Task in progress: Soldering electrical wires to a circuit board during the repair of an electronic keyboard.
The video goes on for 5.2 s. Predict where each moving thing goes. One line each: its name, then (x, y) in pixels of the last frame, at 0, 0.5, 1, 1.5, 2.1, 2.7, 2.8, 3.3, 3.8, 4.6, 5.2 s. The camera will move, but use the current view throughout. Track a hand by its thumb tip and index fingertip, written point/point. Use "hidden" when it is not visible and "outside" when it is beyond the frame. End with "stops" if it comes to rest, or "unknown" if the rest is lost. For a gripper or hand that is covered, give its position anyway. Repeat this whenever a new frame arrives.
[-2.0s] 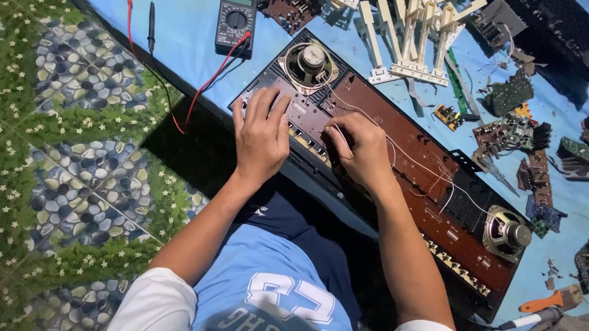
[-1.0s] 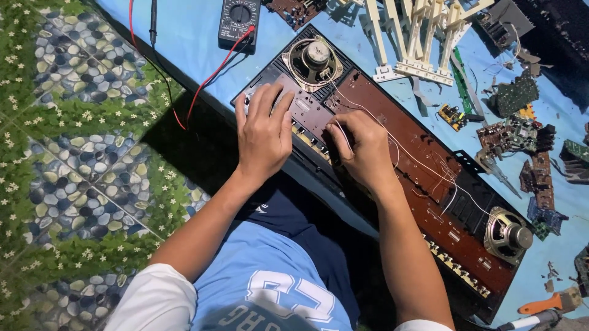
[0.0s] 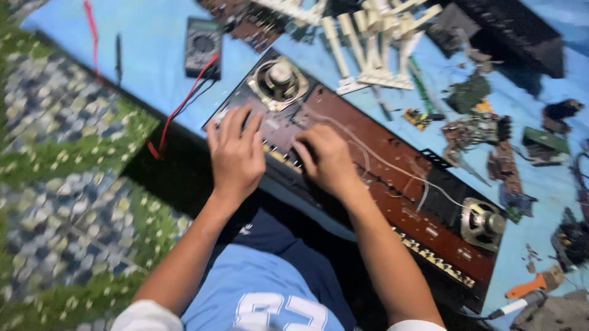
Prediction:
short thin white wire: (296, 142) (298, 143) (304, 148) (331, 143) (346, 130) (336, 122) (335, 123) (329, 123) (325, 121) stops
left hand: (260, 132)/(262, 112) (295, 159)/(294, 141) (296, 161)/(299, 146) (295, 161)/(299, 148) (295, 154)/(299, 142) stops
right hand: (296, 145)/(297, 140) (300, 145)/(302, 140) (305, 148)/(305, 146) (321, 153)/(318, 129) (361, 136)/(358, 126) (345, 128)/(346, 115) (342, 128)/(343, 118) (340, 124)/(334, 116) (339, 123)/(328, 114) (335, 122)/(326, 116) (333, 127)/(326, 122)

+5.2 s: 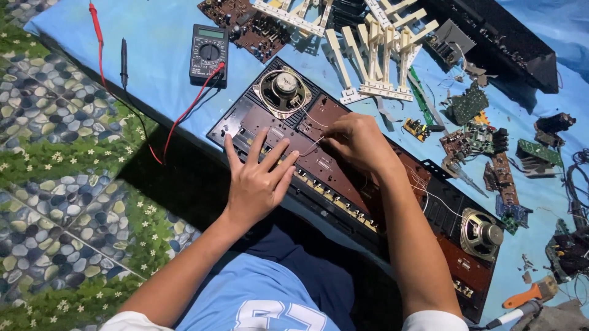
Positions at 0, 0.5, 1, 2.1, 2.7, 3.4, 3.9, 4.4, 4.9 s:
right hand: (330, 140)/(324, 135) (328, 138)/(322, 130) (335, 142)/(332, 137) (338, 143)/(337, 138) (339, 145)/(338, 141) (337, 147)/(337, 143) (338, 146)/(338, 141) stops

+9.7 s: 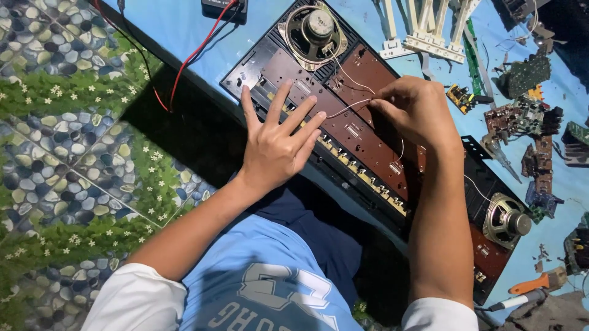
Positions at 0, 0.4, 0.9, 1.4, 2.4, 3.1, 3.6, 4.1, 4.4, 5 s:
right hand: (376, 105)/(377, 98) (375, 97)/(373, 90) (374, 92)/(370, 86) (370, 95)/(372, 89) (369, 93)/(370, 89) (372, 91)/(377, 90) (373, 107)/(378, 103) (372, 114)/(375, 110) (369, 112)/(370, 108) (366, 113)/(368, 110)

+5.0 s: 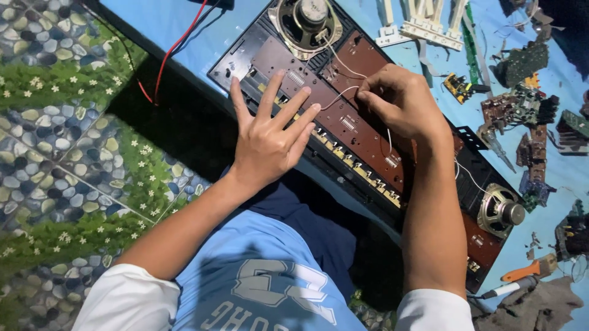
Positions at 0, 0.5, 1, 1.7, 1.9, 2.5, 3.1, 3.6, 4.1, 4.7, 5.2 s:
short thin white wire: (354, 87) (353, 89) (352, 94) (347, 103) (346, 103) (346, 99) (348, 99) (362, 97) (360, 118) (350, 120) (345, 119)
left hand: (312, 124)/(316, 105) (309, 125)/(316, 107) (308, 130)/(317, 111) (305, 128)/(314, 110) (304, 129)/(314, 110) (304, 131)/(313, 112) (305, 131)/(315, 112) (310, 133)/(319, 106) (354, 120)/(352, 107) (348, 119)/(347, 117) (346, 118)/(344, 118)
right hand: (363, 97)/(365, 95) (362, 97)/(361, 95) (360, 102)/(360, 98) (361, 104)/(363, 99) (359, 105)/(362, 100) (357, 106)/(362, 105) (358, 105)/(362, 104) (376, 107)/(376, 103) (368, 130)/(368, 113) (361, 126)/(362, 114) (358, 123)/(356, 116)

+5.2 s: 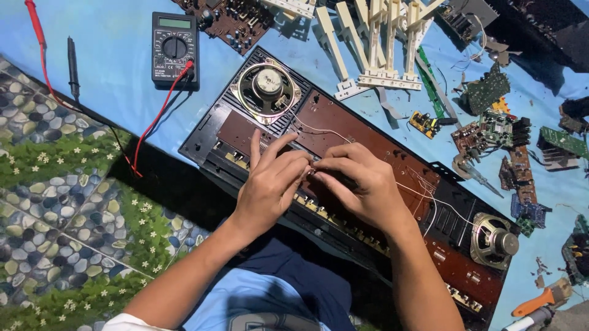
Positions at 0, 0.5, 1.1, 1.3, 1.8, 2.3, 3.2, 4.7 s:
short thin white wire: (310, 168) (311, 169) (313, 168) (313, 167) (314, 165) (314, 161) (311, 162) (331, 149)
left hand: (310, 168)/(310, 166) (309, 169)/(307, 171) (308, 165)/(304, 173) (307, 165)/(306, 170) (307, 166)/(306, 167) (309, 166)/(307, 168) (310, 166)/(308, 167) (302, 188)/(299, 165)
right hand: (322, 170)/(319, 164) (320, 168)/(323, 164) (322, 167)/(322, 164) (322, 165)/(322, 162) (323, 163)/(321, 164) (325, 159)/(323, 158) (322, 162)/(320, 158) (351, 156)/(344, 146)

